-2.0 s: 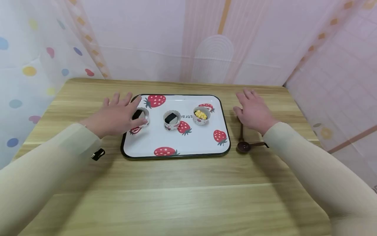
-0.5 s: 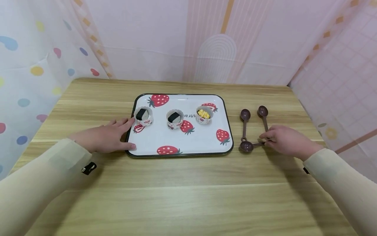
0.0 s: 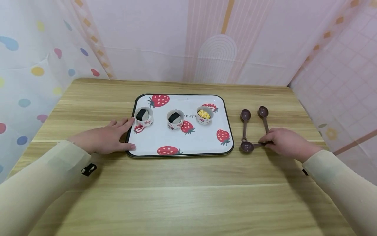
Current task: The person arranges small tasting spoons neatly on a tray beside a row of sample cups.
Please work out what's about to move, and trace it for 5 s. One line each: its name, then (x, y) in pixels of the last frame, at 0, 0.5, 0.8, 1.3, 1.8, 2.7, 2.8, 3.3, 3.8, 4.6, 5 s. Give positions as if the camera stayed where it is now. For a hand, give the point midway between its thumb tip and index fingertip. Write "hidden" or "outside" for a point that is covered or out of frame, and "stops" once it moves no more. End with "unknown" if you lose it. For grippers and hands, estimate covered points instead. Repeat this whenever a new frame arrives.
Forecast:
brown plastic spoon: (255, 146) (255, 146) (254, 145) (253, 139) (246, 128) (203, 119) (198, 119) (180, 117) (170, 119) (162, 122) (162, 123)
right hand: (253, 145) (253, 146) (253, 147) (252, 146) (241, 139) (198, 136) (193, 137) (174, 138) (165, 140) (156, 142) (156, 143)

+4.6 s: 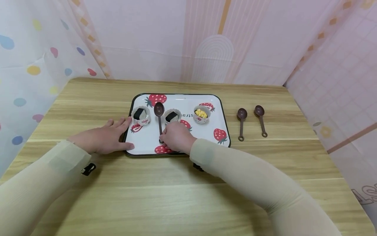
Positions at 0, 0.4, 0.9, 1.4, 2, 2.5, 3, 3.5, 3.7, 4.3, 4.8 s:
right hand: (154, 141) (153, 142) (154, 142) (155, 140) (154, 141) (154, 139) (159, 128) (173, 118) (182, 116) (213, 113) (230, 115)

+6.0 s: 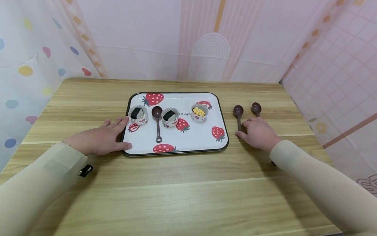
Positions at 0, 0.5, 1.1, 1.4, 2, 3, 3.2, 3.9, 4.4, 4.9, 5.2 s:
brown plastic spoon: (239, 121) (237, 119) (238, 116) (238, 111) (229, 108) (212, 118) (211, 118) (209, 114) (209, 110) (200, 119) (194, 121)
right hand: (231, 131) (233, 133) (235, 130) (236, 125) (228, 118) (214, 119) (213, 120) (209, 124) (204, 127) (196, 134) (192, 138)

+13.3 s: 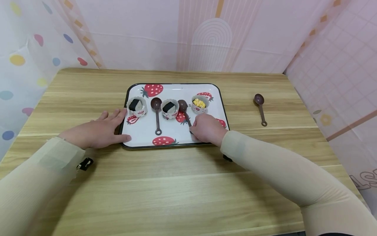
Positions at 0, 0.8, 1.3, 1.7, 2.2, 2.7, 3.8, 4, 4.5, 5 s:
brown plastic spoon: (261, 109) (261, 109) (261, 109) (261, 109) (261, 109) (261, 109) (260, 109) (257, 109) (254, 108) (242, 108)
right hand: (184, 132) (183, 132) (183, 132) (183, 132) (188, 126) (232, 108) (253, 124) (253, 124) (250, 123) (238, 123)

